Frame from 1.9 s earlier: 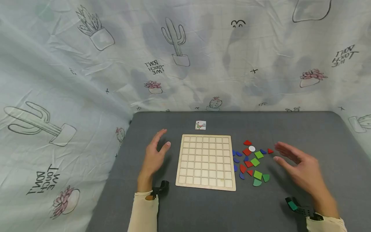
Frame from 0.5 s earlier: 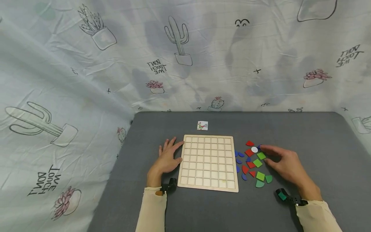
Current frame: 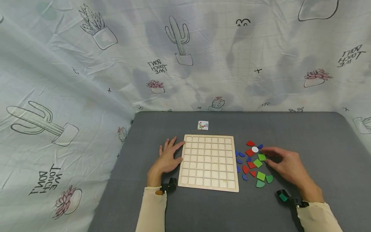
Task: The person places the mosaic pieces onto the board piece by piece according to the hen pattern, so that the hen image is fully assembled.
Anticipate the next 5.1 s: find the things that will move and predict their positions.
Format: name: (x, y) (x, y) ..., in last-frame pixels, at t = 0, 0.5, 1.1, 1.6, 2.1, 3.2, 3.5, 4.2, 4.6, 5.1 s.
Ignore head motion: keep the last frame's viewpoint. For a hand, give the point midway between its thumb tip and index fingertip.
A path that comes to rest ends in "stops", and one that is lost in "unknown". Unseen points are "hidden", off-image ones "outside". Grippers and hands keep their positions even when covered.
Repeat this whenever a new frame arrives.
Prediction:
light green square tile: (262, 157) (268, 158) (238, 148) (216, 147) (199, 155) (194, 157) stops
right hand: (264, 158) (271, 159) (240, 149) (216, 147) (199, 155) (191, 157) (195, 158) (258, 165) (270, 168) (257, 153)

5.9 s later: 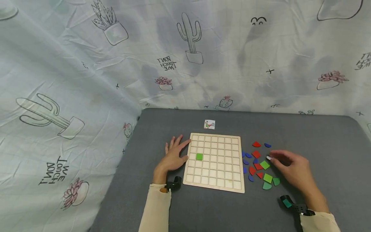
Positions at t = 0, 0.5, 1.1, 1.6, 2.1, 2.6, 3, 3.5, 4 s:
white round eye piece: (269, 158) (273, 169) (277, 167) (276, 167) (276, 168) (276, 164) (248, 153) (214, 146) (200, 149)
right hand: (270, 158) (273, 167) (284, 165) (281, 168) (276, 168) (276, 165) (249, 153) (213, 147) (198, 148)

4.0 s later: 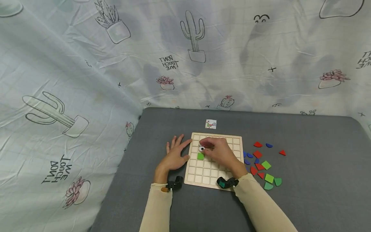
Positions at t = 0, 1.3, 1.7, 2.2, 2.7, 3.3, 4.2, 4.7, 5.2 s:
light green square tile: (269, 179) (269, 179) (269, 179) (269, 179) (269, 177) (268, 176) (269, 170) (242, 164) (215, 164)
right hand: (199, 148) (218, 156) (255, 173) (291, 186) (273, 179) (271, 177) (272, 171) (244, 165) (216, 165)

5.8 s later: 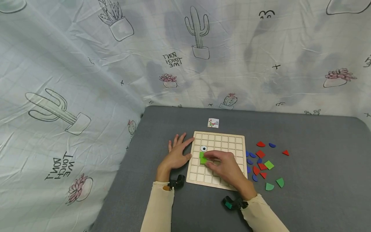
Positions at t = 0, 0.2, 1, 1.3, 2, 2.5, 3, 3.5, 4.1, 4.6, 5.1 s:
red quarter-circle tile: (261, 144) (261, 144) (261, 144) (261, 144) (261, 144) (261, 144) (261, 144) (261, 144) (265, 148) (287, 162) (285, 167)
blue semicircle tile: (272, 146) (272, 146) (272, 146) (272, 146) (272, 146) (272, 146) (272, 146) (270, 142) (267, 138) stops
right hand: (203, 161) (201, 162) (201, 163) (201, 163) (230, 164) (282, 164) (280, 157) (263, 144) (264, 149) (285, 162) (284, 167)

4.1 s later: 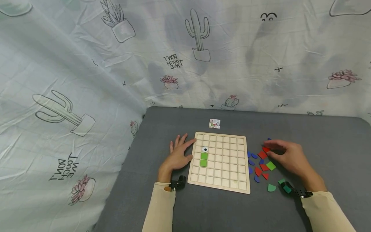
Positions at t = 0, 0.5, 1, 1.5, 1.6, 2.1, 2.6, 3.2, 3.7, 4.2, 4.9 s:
red quarter-circle tile: (267, 149) (288, 163) (286, 168) (283, 167) (279, 164) (242, 148) (215, 140) (206, 141) stops
right hand: (266, 150) (286, 163) (285, 168) (283, 166) (279, 164) (242, 149) (214, 140) (202, 141) (201, 141) (202, 141) (210, 140)

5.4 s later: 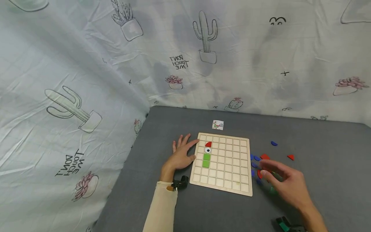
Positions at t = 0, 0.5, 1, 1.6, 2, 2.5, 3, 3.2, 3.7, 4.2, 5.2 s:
small red triangle tile: (268, 178) (268, 178) (268, 178) (268, 179) (266, 178) (265, 175) (226, 153) (216, 149) (201, 147) (201, 149) (201, 150)
right hand: (261, 168) (293, 183) (271, 181) (270, 182) (266, 178) (263, 174) (226, 153) (213, 149) (197, 147) (196, 148) (201, 148)

